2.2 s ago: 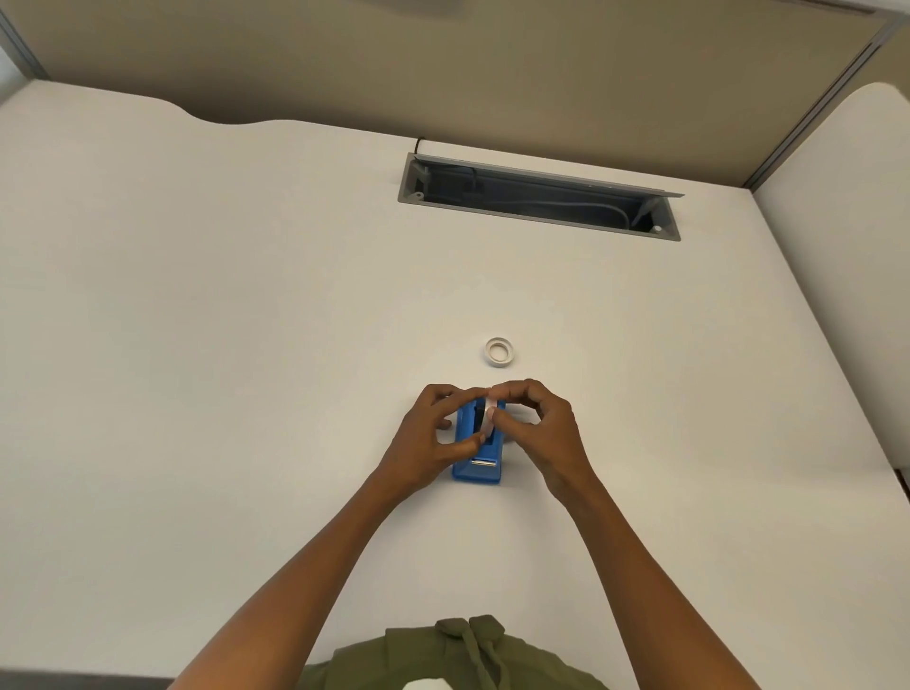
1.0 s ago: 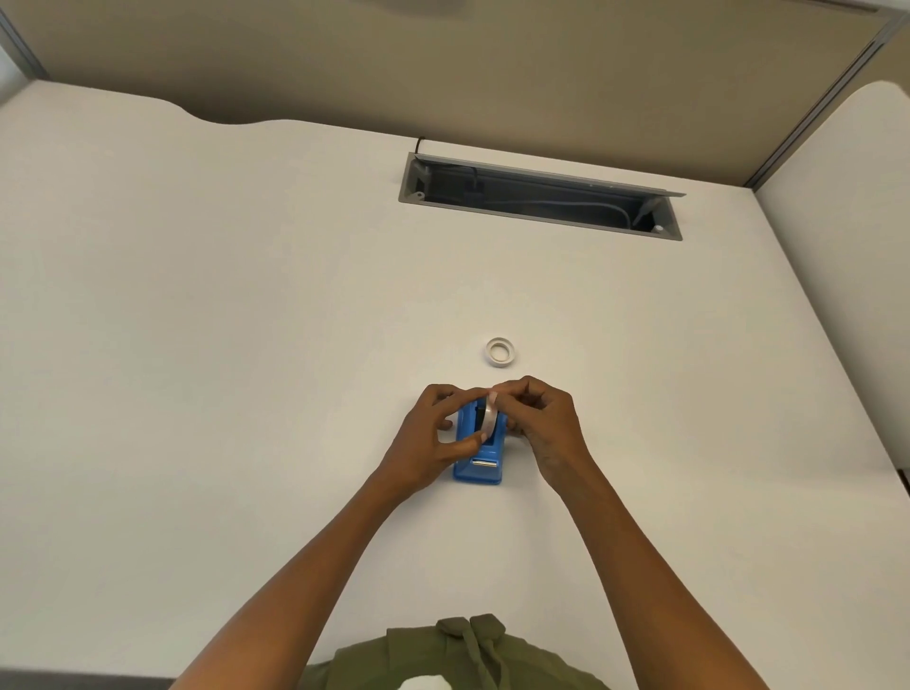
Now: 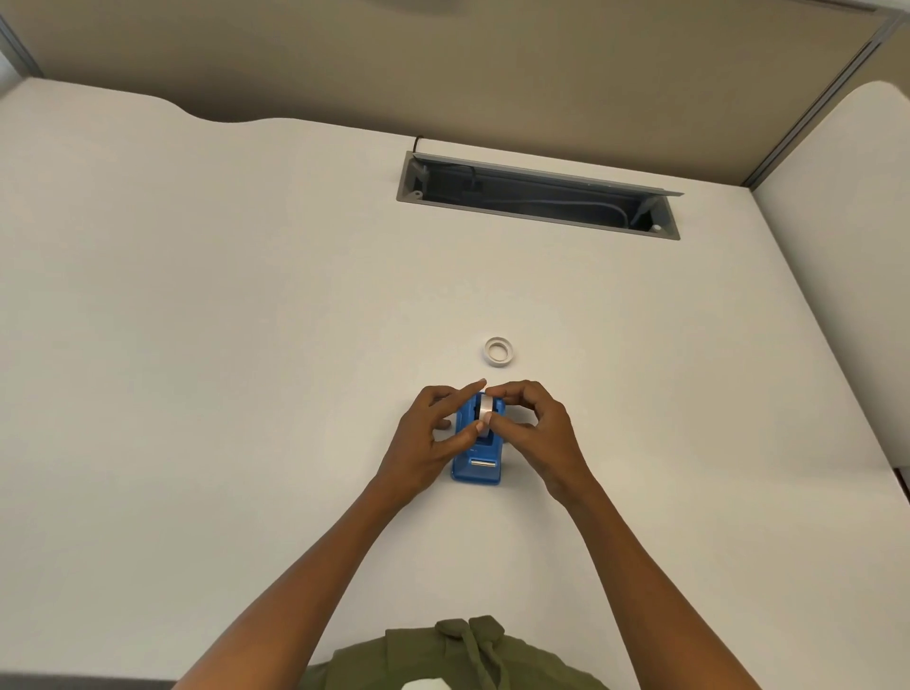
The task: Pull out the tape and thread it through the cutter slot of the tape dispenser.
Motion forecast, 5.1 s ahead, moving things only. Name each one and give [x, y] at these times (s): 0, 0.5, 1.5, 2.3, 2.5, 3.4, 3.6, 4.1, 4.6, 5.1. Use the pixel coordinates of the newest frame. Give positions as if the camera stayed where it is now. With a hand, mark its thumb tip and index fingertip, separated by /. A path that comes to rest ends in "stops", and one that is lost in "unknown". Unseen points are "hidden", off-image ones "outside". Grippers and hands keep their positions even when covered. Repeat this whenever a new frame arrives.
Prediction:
right hand: [484, 413]/[489, 392] [487, 406]/[489, 397] [489, 410]/[490, 395] [487, 428]/[489, 406] [490, 432]/[488, 408] [496, 405]/[489, 405] [495, 411]/[487, 404] [490, 411]/[488, 402] [488, 399]/[490, 396] [483, 419]/[484, 396]

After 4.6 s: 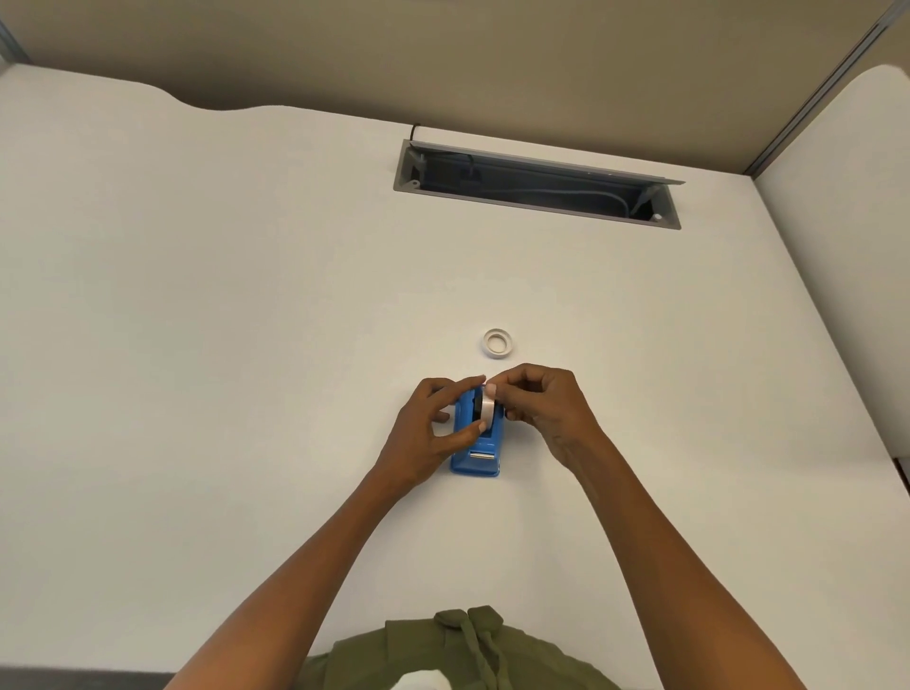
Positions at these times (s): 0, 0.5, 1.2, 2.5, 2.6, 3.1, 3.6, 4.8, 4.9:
right hand: [486, 391]/[489, 388] [482, 411]/[483, 388] [484, 403]/[487, 391] [485, 384]/[488, 389] [486, 378]/[492, 385] [487, 411]/[489, 390] [486, 393]/[486, 390] [489, 403]/[485, 388] [489, 395]/[484, 381]

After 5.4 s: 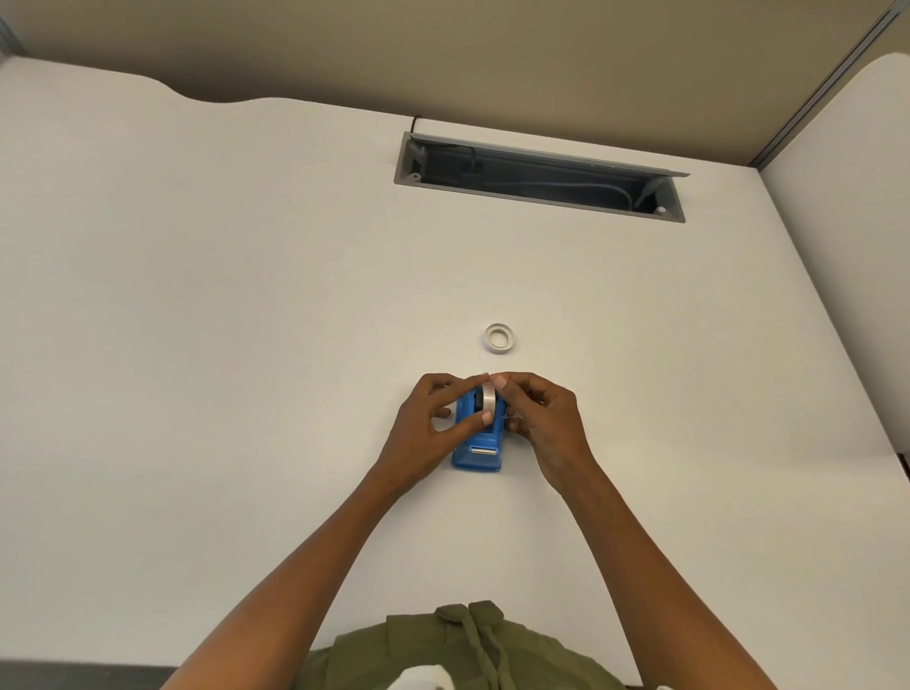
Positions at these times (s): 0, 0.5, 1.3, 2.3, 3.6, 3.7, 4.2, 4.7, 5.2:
right hand: [495, 380]/[489, 378] [488, 388]/[490, 384] [486, 407]/[485, 386] [489, 400]/[486, 393] [494, 381]/[488, 383] [492, 376]/[488, 378] [484, 405]/[488, 390] [483, 388]/[492, 383] [482, 376]/[491, 379]

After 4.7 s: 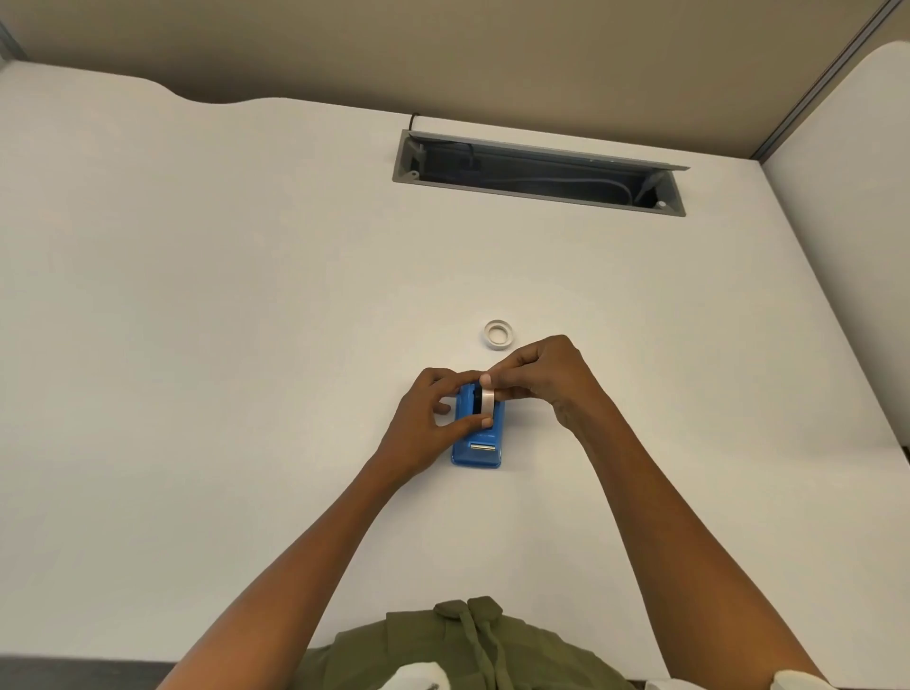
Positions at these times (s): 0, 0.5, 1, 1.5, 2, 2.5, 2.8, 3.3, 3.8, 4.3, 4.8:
left hand: [487, 414]/[478, 370] [486, 410]/[477, 373] [482, 405]/[480, 371] [485, 405]/[474, 353] [477, 397]/[479, 369] [482, 412]/[476, 371] stops
right hand: [481, 385]/[490, 380] [480, 373]/[490, 376] [501, 389]/[479, 372] [484, 379]/[485, 372] [487, 387]/[488, 377] [485, 381]/[491, 376] [479, 406]/[490, 383] [486, 391]/[489, 384] [499, 388]/[489, 387] [489, 416]/[491, 387] [492, 387]/[491, 384]

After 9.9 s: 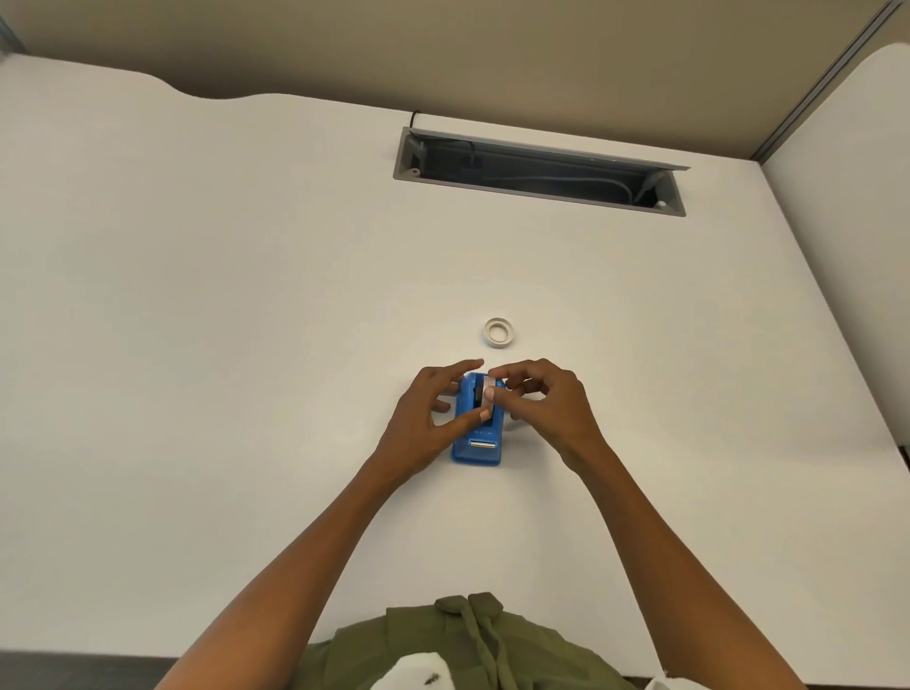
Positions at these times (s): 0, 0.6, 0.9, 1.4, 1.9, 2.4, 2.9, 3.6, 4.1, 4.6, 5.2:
right hand: [489, 388]/[492, 373] [492, 386]/[489, 372] [489, 377]/[489, 371] [487, 396]/[489, 377] [485, 376]/[489, 379] [490, 388]/[487, 371] [491, 369]/[490, 371] [489, 373]/[490, 373] [486, 379]/[487, 377] [481, 405]/[492, 386] [494, 377]/[493, 378]

